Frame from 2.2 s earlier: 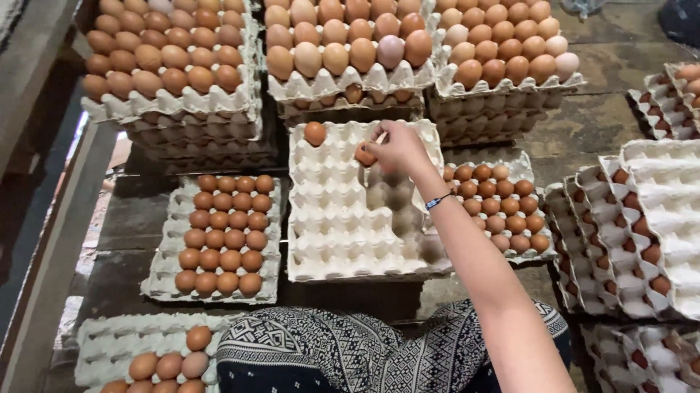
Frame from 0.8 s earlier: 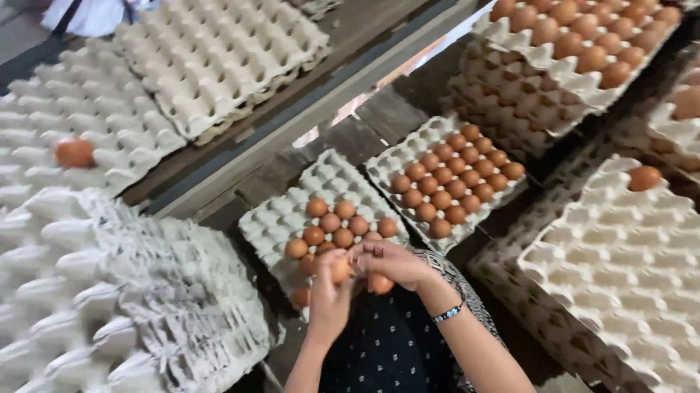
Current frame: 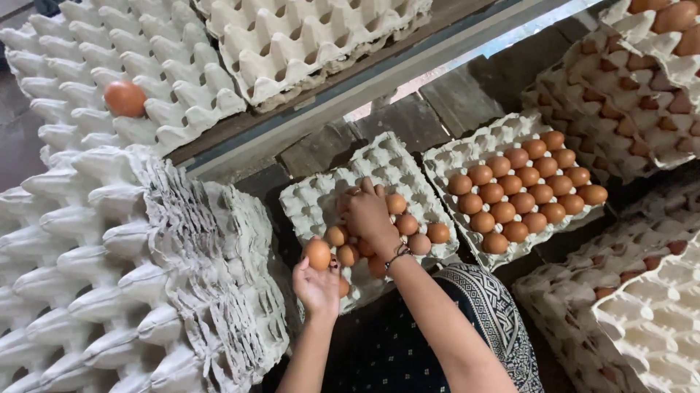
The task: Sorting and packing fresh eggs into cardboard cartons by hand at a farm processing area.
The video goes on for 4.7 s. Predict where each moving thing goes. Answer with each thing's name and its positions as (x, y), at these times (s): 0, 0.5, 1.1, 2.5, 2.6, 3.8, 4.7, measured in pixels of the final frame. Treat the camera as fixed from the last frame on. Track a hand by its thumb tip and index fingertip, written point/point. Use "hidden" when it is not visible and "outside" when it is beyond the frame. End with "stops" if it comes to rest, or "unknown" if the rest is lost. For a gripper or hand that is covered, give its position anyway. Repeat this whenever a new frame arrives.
brown egg: (317, 253) (330, 242) (421, 248) (451, 177) (449, 178) (383, 188) (383, 190)
brown egg: (372, 218) (349, 208) stops
left hand: (302, 250)/(310, 245) (339, 246)/(323, 228) (421, 261)/(414, 230) (430, 175)/(439, 169) (426, 185)/(438, 169) (363, 190)/(379, 177) outside
right hand: (342, 218)/(346, 208) (401, 208)/(396, 199) (416, 249)/(415, 228) (448, 355)/(454, 330) (451, 357)/(457, 331) (451, 353)/(457, 329) (459, 357)/(468, 339)

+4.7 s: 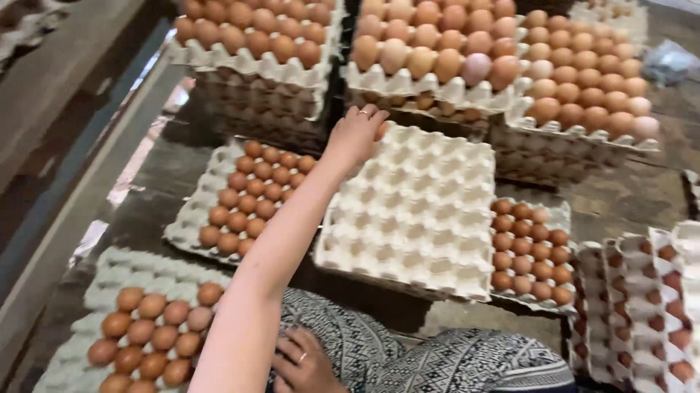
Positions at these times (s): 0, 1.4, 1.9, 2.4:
brown egg: (378, 130) (70, 370) (91, 357) outside
empty beige egg tray: (410, 210) (410, 210) (421, 195) (408, 186)
left hand: (374, 141)/(385, 114) (102, 359)/(80, 356) (115, 351)/(94, 342) (197, 341)/(191, 312)
right hand: (278, 371)/(269, 353) (416, 258)/(407, 250) (404, 265)/(395, 239) (382, 300)/(378, 298)

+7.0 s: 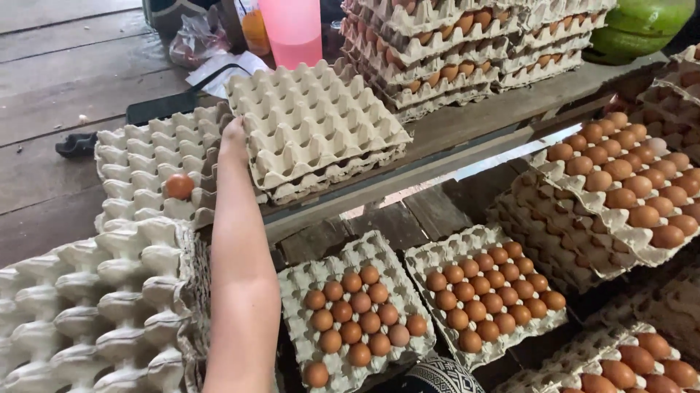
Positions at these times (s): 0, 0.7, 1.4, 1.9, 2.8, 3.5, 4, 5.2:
empty beige egg tray: (317, 118) (327, 136) stops
pale pink egg: hidden hidden outside outside outside outside (488, 318) (468, 270)
brown egg: (480, 285) (480, 285) (480, 285) (480, 285) (480, 285) (480, 285) hidden (444, 244)
left hand: (240, 116)/(253, 117) (337, 131)/(319, 115) (497, 274)/(497, 288) (518, 380)/(519, 353) outside/(556, 383) (484, 385)/(490, 342) (463, 279)/(462, 272) (437, 250)/(446, 240)
right hand: (650, 345)/(650, 348) (610, 375)/(607, 358) outside outside outside outside/(489, 381) (479, 325)/(496, 324) (465, 285)/(469, 273)

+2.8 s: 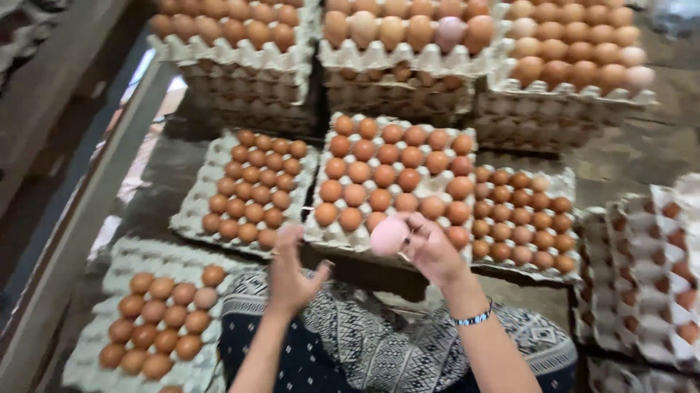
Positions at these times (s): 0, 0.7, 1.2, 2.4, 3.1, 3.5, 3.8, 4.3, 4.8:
pale pink egg: (388, 237) (286, 279) (257, 225) (232, 198) stops
brown egg: (244, 190) (244, 190) hidden (207, 194) (205, 189) (192, 186) stops
brown egg: (433, 206) (433, 206) (433, 206) (433, 206) (433, 206) (433, 206) (425, 204) (440, 202) (401, 245)
left hand: (328, 264)/(305, 230) (263, 287)/(245, 253) (244, 203)/(241, 198) (209, 202)/(208, 186) (205, 200)/(194, 180) (284, 182)/(279, 157) (336, 238)/(337, 197) (376, 240)/(375, 202) (397, 266)/(401, 229)
right hand: (404, 241)/(392, 216) (298, 284)/(291, 266) (261, 234)/(277, 217) (244, 209)/(239, 196) (296, 311)/(291, 278) (404, 248)/(403, 240) (420, 216)/(420, 193) (449, 206)/(445, 184) (393, 258)/(395, 224)

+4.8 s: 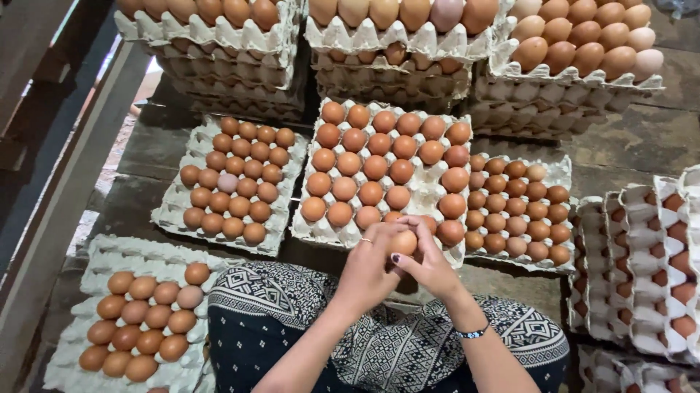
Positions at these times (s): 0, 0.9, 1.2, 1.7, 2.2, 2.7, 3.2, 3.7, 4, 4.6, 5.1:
brown egg: (404, 242) (182, 193) (189, 194) (188, 198) (182, 197) stops
brown egg: (318, 183) (318, 183) (318, 183) (318, 183) (318, 183) (298, 191) (171, 209) (176, 217) stops
left hand: (399, 265)/(404, 228) (192, 196)/(177, 185) (194, 202)/(182, 185) (190, 207)/(183, 193) (310, 196)/(296, 173) (286, 193)/(295, 180) (173, 214)/(162, 203) (181, 225)/(171, 214) (183, 225)/(171, 213) (305, 155)/(298, 131) (322, 143)/(320, 120)
right hand: (395, 256)/(398, 221) (387, 284)/(372, 260) (381, 287)/(368, 266) (376, 284)/(362, 264) (373, 275)/(358, 257) (372, 278)/(357, 261) (377, 272)/(364, 258) (373, 275)/(361, 261) (374, 275)/(361, 261) (366, 270)/(352, 258) (362, 272)/(350, 261)

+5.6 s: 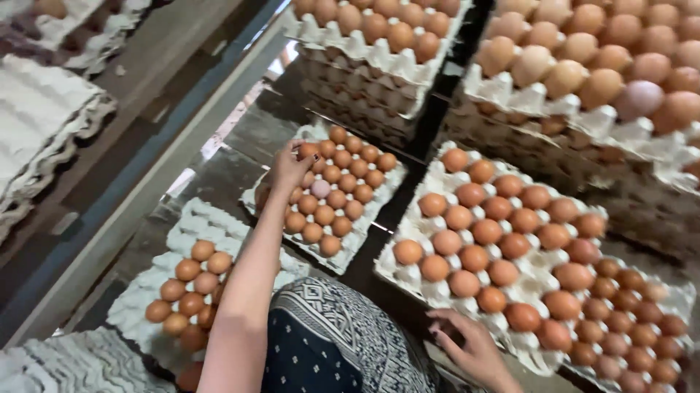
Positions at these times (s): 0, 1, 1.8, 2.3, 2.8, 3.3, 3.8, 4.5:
brown egg: (470, 194) (470, 194) (474, 189) (335, 127) (309, 140) (304, 134) (317, 136) (317, 136)
left hand: (313, 161)/(307, 145) (298, 159)/(303, 141) (469, 199)/(473, 178) (326, 136)/(328, 124) (309, 145)/(304, 141) (317, 141)/(318, 144) (444, 242)/(447, 224) (458, 258)/(457, 232)
right hand: (440, 336)/(430, 316) (439, 339)/(427, 318) (440, 331)/(427, 312) (438, 336)/(426, 313) (435, 348)/(429, 332) (431, 334)/(420, 315) (428, 326)/(416, 306) (541, 262)/(568, 267)

